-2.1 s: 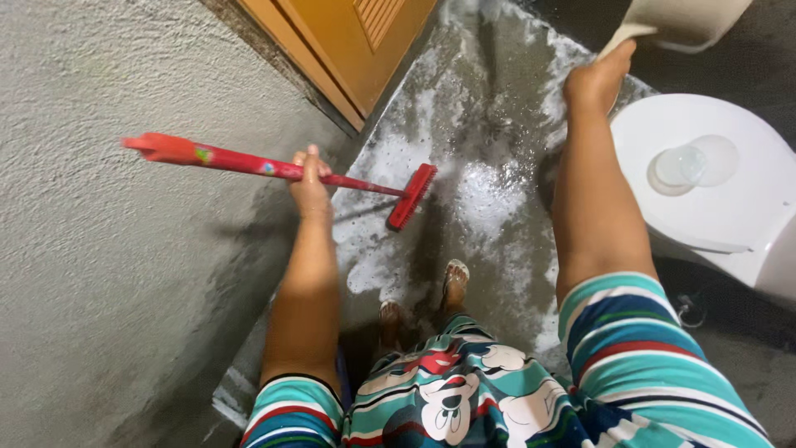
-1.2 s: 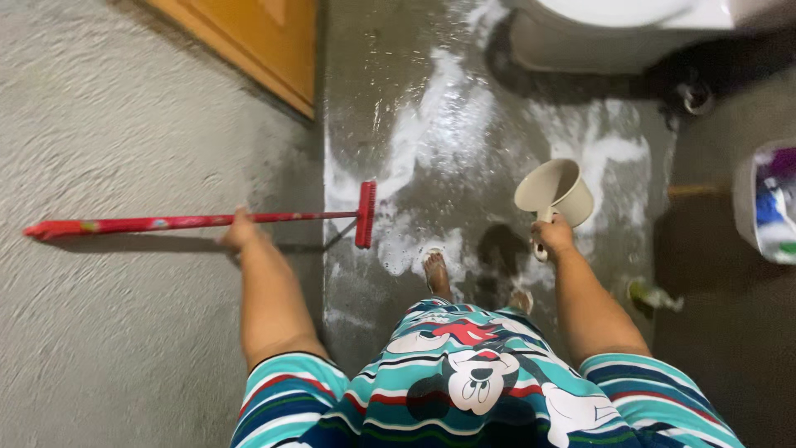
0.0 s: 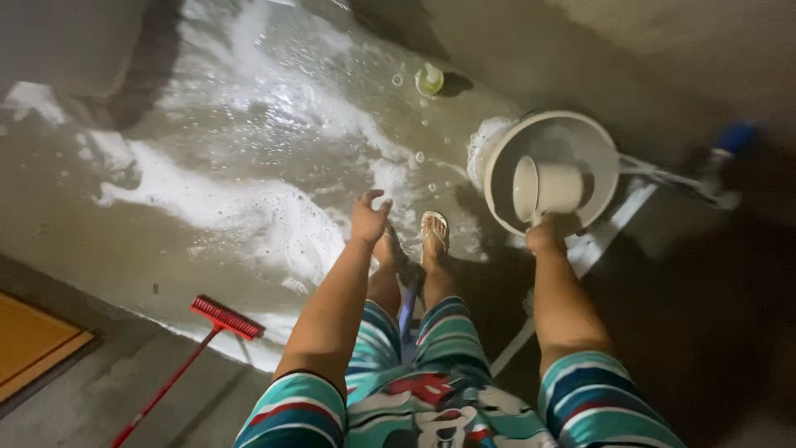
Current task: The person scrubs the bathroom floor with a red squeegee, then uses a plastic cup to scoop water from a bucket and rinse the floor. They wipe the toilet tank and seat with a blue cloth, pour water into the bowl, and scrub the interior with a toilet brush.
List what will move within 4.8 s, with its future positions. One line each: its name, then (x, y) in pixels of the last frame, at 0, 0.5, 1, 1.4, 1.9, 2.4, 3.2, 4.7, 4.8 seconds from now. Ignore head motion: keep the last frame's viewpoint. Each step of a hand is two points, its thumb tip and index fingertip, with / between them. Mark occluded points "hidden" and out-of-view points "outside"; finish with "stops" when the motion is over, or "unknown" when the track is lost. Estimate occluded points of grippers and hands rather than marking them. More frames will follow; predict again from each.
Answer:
beige plastic water dipper: (547, 189) (537, 171) (518, 224) (218, 285) outside outside outside (504, 214) (502, 209)
left hand: (385, 203)/(376, 195) (368, 197)/(363, 193) (357, 224)/(354, 220) (260, 272)/(270, 255) (76, 359)/(75, 352) (48, 421)/(53, 415) outside (358, 212)/(365, 203) (377, 200)/(385, 193)
right hand: (532, 227)/(537, 225) (510, 189)/(514, 195) (530, 276)/(529, 283) (293, 342)/(309, 338) outside outside outside (477, 250)/(494, 239) (479, 241)/(495, 236)

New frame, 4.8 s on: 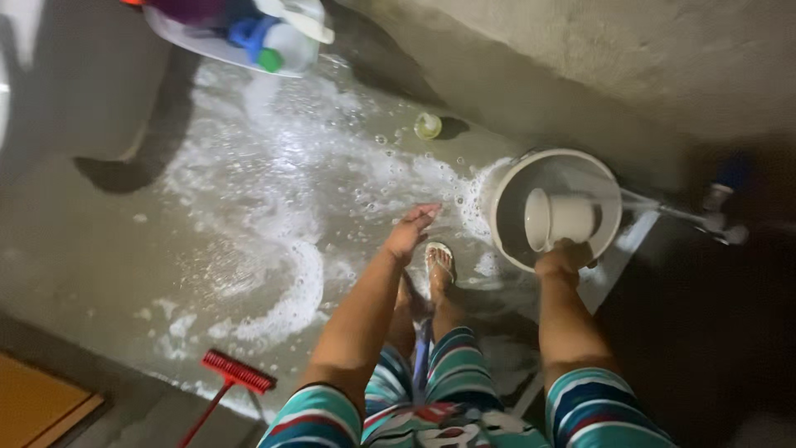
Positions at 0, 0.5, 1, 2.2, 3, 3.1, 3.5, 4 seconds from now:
beige plastic water dipper: (560, 220) (553, 220) (518, 233) outside outside outside outside outside
left hand: (429, 217)/(436, 211) (405, 220)/(407, 216) (356, 237)/(361, 231) outside/(70, 447) outside outside outside outside
right hand: (539, 257)/(556, 250) (525, 237)/(533, 240) (538, 288)/(540, 278) outside outside outside outside outside

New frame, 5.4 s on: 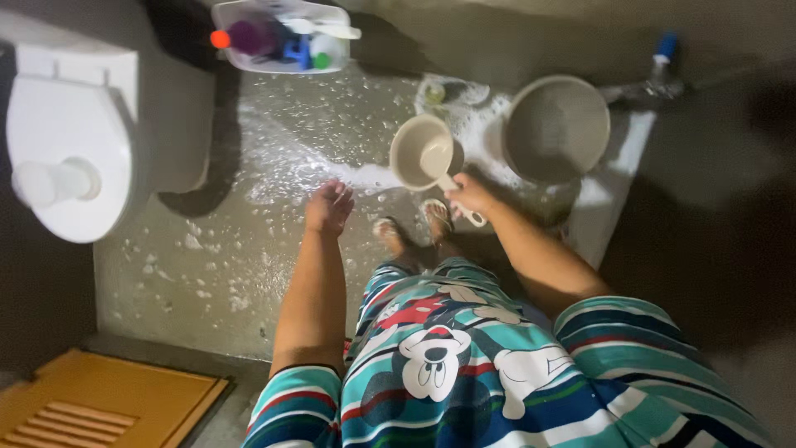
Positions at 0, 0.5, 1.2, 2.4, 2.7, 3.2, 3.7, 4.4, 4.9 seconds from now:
beige plastic water dipper: (423, 153) (545, 134) (545, 131) (275, 202) (229, 247) (142, 186) (178, 122) (524, 102) (523, 95)
left hand: (327, 184)/(336, 181) (370, 174)/(379, 175) (420, 164)/(421, 164) (277, 224)/(280, 218) (249, 295)/(247, 293) (249, 303)/(251, 300) (239, 257)/(242, 252) (319, 178)/(320, 182) (406, 138)/(406, 139)
right hand: (446, 196)/(448, 186) (532, 172)/(542, 165) (529, 149)/(535, 147) (324, 212)/(325, 199) (253, 242)/(257, 239) (184, 178)/(184, 189) (232, 138)/(222, 152) (511, 140)/(512, 139) (526, 124)/(531, 123)

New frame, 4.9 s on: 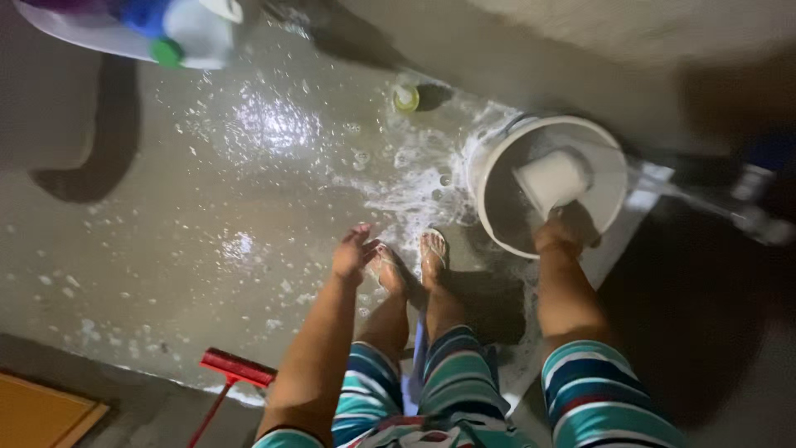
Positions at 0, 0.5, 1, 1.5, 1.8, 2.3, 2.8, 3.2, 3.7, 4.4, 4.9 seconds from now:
beige plastic water dipper: (552, 182) (556, 175) (386, 262) outside outside (13, 431) (142, 445) (95, 445) (136, 337) (312, 291) (509, 290)
left hand: (363, 231)/(365, 229) (344, 245)/(346, 242) (270, 295)/(276, 289) (202, 408)/(204, 398) outside outside outside outside outside (181, 415)/(174, 410) (227, 317)/(217, 305)
right hand: (546, 226)/(553, 224) (540, 210)/(544, 212) (431, 333)/(436, 317) outside outside (53, 423)/(50, 419) (164, 437)/(166, 431) (133, 436)/(137, 428) (162, 343)/(167, 341) (327, 314)/(330, 317) (503, 321)/(498, 330)

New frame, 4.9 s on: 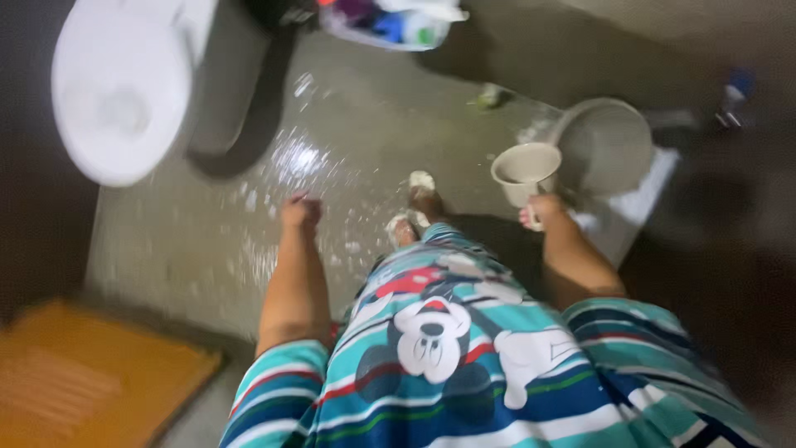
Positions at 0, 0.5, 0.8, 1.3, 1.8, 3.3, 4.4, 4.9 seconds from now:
beige plastic water dipper: (526, 173) (577, 191) (592, 200) (548, 177) hidden hidden hidden hidden
dark blue scouring cloth: hidden hidden hidden hidden hidden (219, 34) (94, 169) outside
left hand: (311, 206)/(302, 198) (361, 178)/(359, 176) (381, 174)/(378, 172) (326, 195)/(324, 197) (223, 276)/(227, 276) (201, 229)/(205, 228) (173, 301)/(178, 298) (142, 235)/(148, 236)
right hand: (522, 197)/(519, 208) (574, 206)/(563, 214) (596, 214)/(584, 218) (527, 192)/(534, 192) (395, 138)/(394, 139) (225, 34)/(226, 20) (92, 154)/(92, 153) outside

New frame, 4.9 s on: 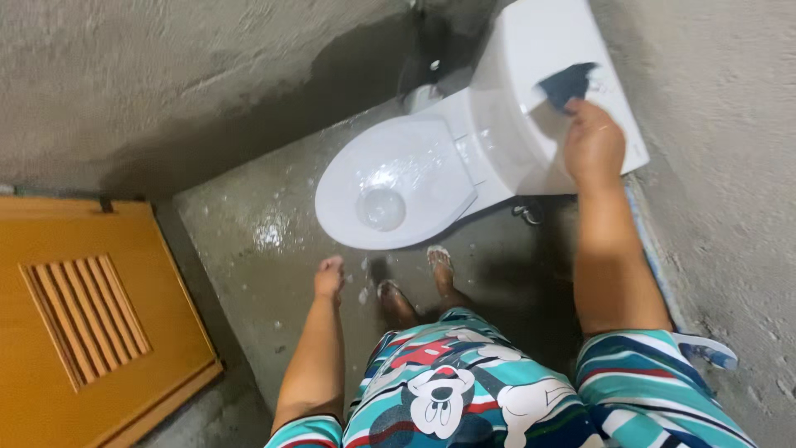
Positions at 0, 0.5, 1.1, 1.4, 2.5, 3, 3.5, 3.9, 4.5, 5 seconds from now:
dark blue scouring cloth: (566, 86) (599, 163) (662, 195) (661, 179) (705, 215) (724, 217) (636, 203) (583, 101) (535, 120) (510, 210)
left hand: (339, 259)/(338, 259) (521, 148)/(530, 133) (615, 164)/(611, 142) (622, 179)/(608, 152) (430, 294)/(426, 270) (424, 313)/(419, 295) (419, 312)/(414, 295) (416, 316)/(411, 300) (398, 309)/(393, 293) (403, 300)/(400, 285)
right hand: (573, 122)/(567, 111) (569, 174)/(585, 144) (628, 208)/(653, 178) (634, 196)/(656, 164) (669, 220)/(705, 197) (682, 217)/(726, 194) (613, 229)/(621, 186) (563, 139)/(560, 107) (513, 124)/(512, 107) (502, 218)/(499, 208)

